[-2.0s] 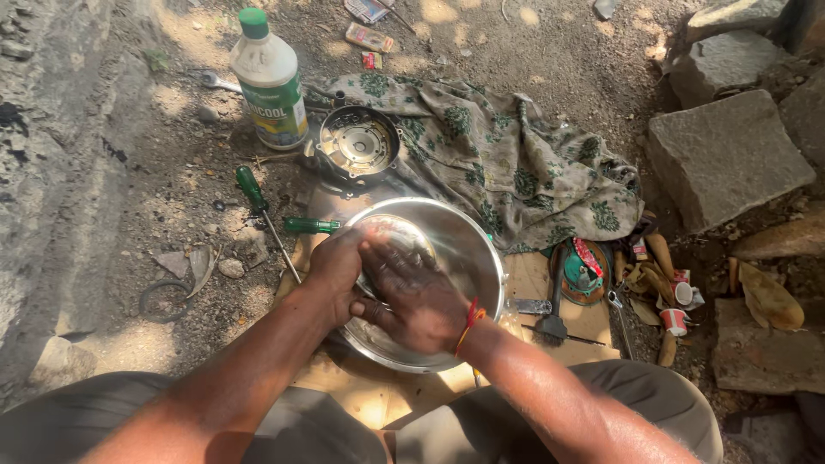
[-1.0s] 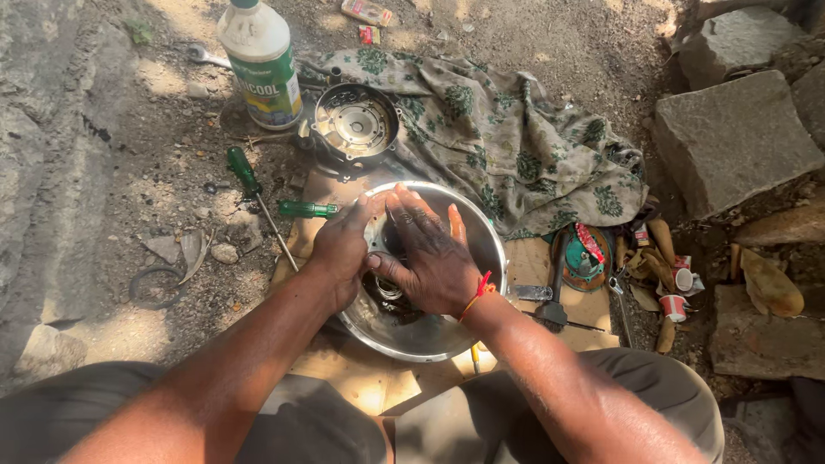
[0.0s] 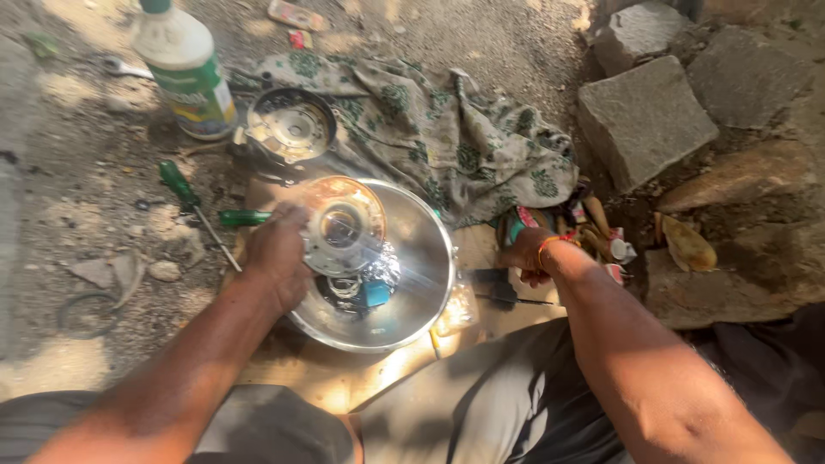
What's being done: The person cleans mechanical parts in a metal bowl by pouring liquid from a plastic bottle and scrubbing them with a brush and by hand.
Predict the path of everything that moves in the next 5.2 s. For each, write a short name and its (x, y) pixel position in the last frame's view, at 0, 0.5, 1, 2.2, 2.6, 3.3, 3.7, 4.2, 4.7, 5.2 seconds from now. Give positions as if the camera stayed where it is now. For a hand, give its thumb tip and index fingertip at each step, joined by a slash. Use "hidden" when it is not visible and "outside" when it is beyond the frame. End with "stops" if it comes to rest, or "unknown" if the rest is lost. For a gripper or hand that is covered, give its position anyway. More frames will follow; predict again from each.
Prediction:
round rusty metal disc with hub: (339, 227) (345, 229) (347, 237) (356, 242) (348, 245) (325, 212) (323, 210) (312, 200) (336, 215) (335, 219)
black-handled brush: (499, 262) (518, 233) (396, 202) (402, 196) (397, 206) (408, 194) (422, 194) (383, 218) (414, 195) (383, 213)
left hand: (305, 210)/(313, 195) (311, 199)/(335, 199) (317, 192)/(356, 195) (313, 181)/(362, 192) (317, 189)/(353, 198) (288, 184)/(310, 181) (271, 175)/(310, 169) (265, 165)/(295, 162) (295, 175)/(320, 177) (302, 179)/(329, 189)
right hand: (502, 257)/(517, 268) (504, 218)/(513, 225) (364, 214)/(362, 200) (359, 205)/(354, 195) (362, 216)/(364, 197) (377, 212)/(383, 204) (360, 227)/(352, 224) (350, 249)/(344, 236) (369, 213)/(372, 199) (358, 233)/(360, 221)

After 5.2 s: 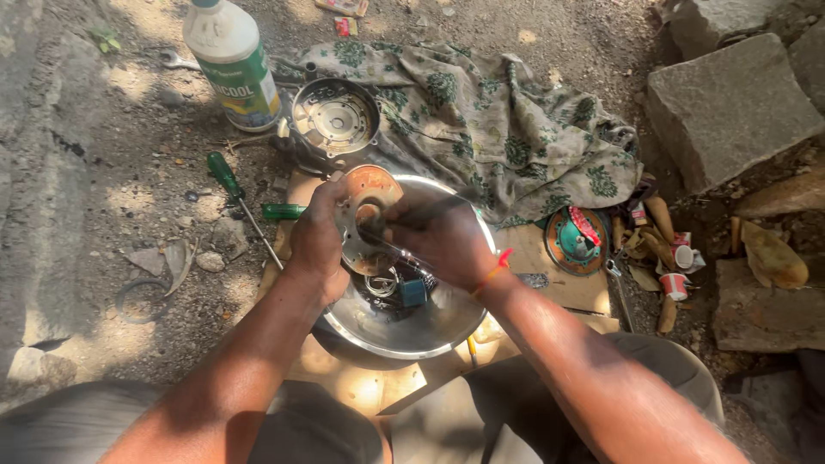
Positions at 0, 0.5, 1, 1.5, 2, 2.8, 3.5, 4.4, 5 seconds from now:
round rusty metal disc with hub: (369, 219) (381, 244) (399, 266) (414, 247) (407, 250) (375, 256) (353, 233) (345, 223) (377, 237)
black-handled brush: (415, 218) (477, 191) (458, 200) (488, 169) (518, 149) (417, 214) (529, 156) (513, 219) (513, 219)
left hand: (337, 178)/(364, 188) (401, 221)/(401, 196) (391, 218)/(395, 226) (422, 267)/(402, 200) (405, 261)/(391, 230) (369, 255)/(374, 225) (333, 201)/(360, 201) (310, 189)/(337, 184) (325, 212)/(346, 200)
right hand: (391, 234)/(394, 221) (444, 218)/(455, 214) (446, 224)/(449, 207) (440, 189)/(452, 180) (463, 169)/(472, 155) (396, 237)/(409, 226) (514, 186)/(532, 177) (406, 232)/(407, 247) (324, 282)/(334, 234)

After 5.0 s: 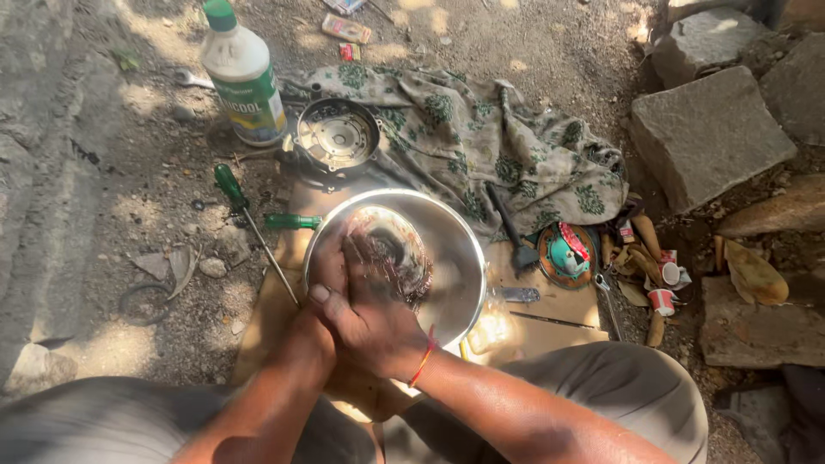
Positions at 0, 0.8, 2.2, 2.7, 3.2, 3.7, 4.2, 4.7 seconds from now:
round rusty metal disc with hub: (384, 249) (390, 249) (338, 216) (370, 245) (399, 226) (435, 231) (399, 304) (366, 307)
small blue plastic block: (389, 276) (389, 276) (389, 276) (389, 276) (389, 276) (381, 247) (373, 218) (350, 220)
left hand: (336, 225)/(356, 214) (327, 210)/(388, 226) (295, 197)/(339, 183) (325, 204)/(372, 208) (368, 211)/(375, 217) (387, 280)/(394, 263) (374, 208)/(363, 212) (344, 199)/(361, 207)
right hand: (335, 289)/(344, 245) (341, 292)/(355, 234) (417, 217)/(431, 235) (321, 306)/(331, 233) (435, 220)/(434, 198) (459, 200)/(455, 190) (405, 263)/(398, 267) (423, 238)/(423, 243)

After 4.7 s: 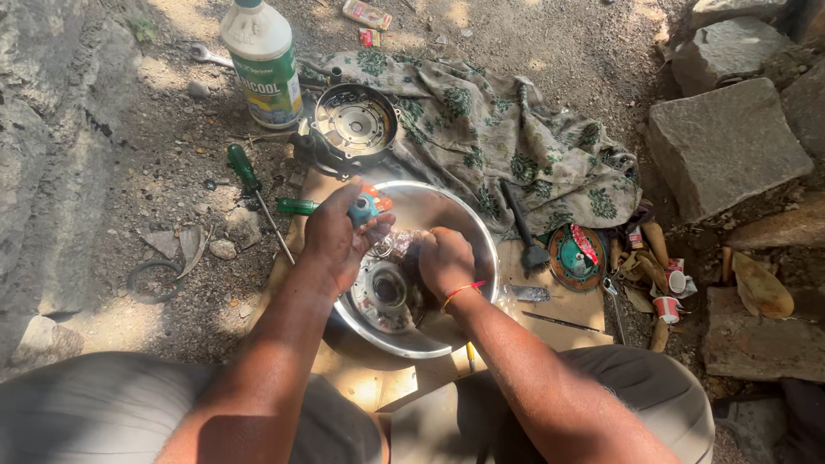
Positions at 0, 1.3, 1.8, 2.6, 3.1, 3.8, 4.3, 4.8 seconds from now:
small blue plastic block: (365, 208) (420, 230) (446, 229) (436, 231) (428, 232) (421, 248) (416, 258) (401, 286)
metal coil spring: hidden hidden hidden (382, 241) (389, 219) (394, 243) (393, 235) (413, 236)
left hand: (353, 187)/(369, 196) (409, 220)/(423, 255) (376, 246)/(381, 238) (372, 234)/(372, 235) (374, 202)/(386, 213) (391, 233)/(388, 226) (388, 213)/(394, 220) (396, 226)/(397, 235)
right hand: (427, 232)/(426, 236) (431, 203)/(413, 220) (404, 253)/(402, 247) (385, 274)/(373, 254) (418, 207)/(414, 213) (377, 297)/(375, 260) (411, 229)/(403, 221) (417, 216)/(400, 219)

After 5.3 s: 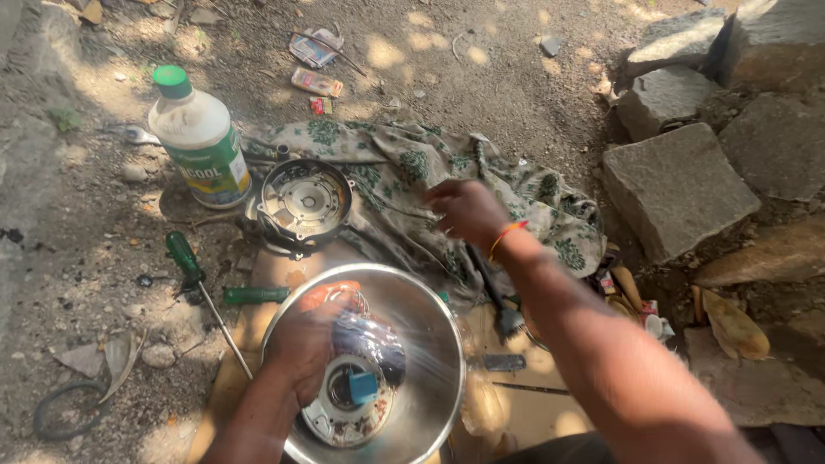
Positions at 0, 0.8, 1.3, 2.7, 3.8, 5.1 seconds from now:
round rusty metal disc with hub: (347, 393) (347, 393) (347, 393) (314, 350) (318, 275) (247, 239)
metal coil spring: (348, 304) (362, 288) (361, 278) (425, 222) stops
grey-green floral cloth: (451, 206) (438, 197) (448, 180) (448, 235) stops
left hand: (349, 292)/(358, 294) (349, 299)/(358, 300) (346, 285)/(360, 280) (295, 321)/(303, 309) (279, 268)/(281, 252) (334, 292)/(339, 286)
right hand: (435, 207)/(426, 197) (500, 155)/(511, 139) (424, 212)/(418, 191) (400, 361)/(391, 332) (359, 406)/(357, 360) (371, 362)/(356, 362)

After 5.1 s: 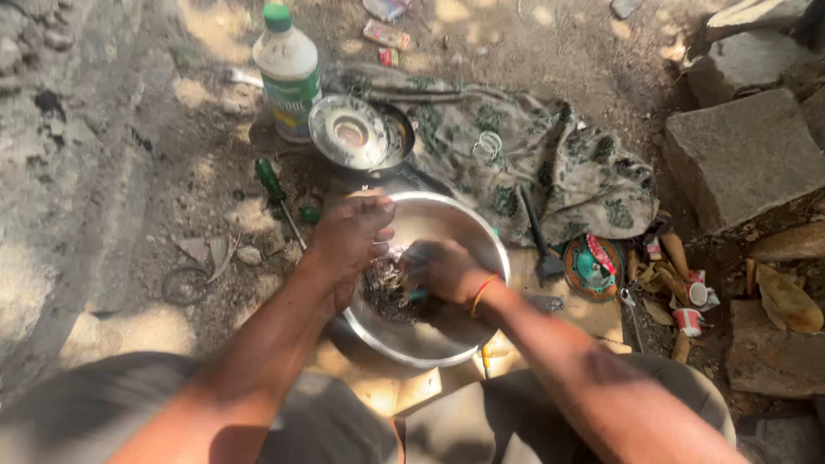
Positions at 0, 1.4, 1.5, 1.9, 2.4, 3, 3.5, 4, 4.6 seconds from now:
small slim metal lever: hidden (396, 269) (398, 272) (393, 247) (389, 241) (410, 250) (393, 246) (390, 234) (386, 234)
left hand: (388, 210)/(389, 210) (395, 220)/(387, 241) (396, 225)/(390, 249) (384, 217)/(386, 230) (381, 209)/(383, 223) (396, 265)/(391, 266) (392, 246)/(387, 243) (389, 238)/(393, 232) (383, 229)/(390, 229)
right hand: (409, 287)/(396, 286) (400, 255)/(389, 242) (394, 253)/(389, 250) (391, 310)/(374, 293) (416, 254)/(397, 258) (417, 257)/(403, 249) (409, 242)/(407, 252) (406, 306)/(385, 260) (410, 250)/(395, 253)

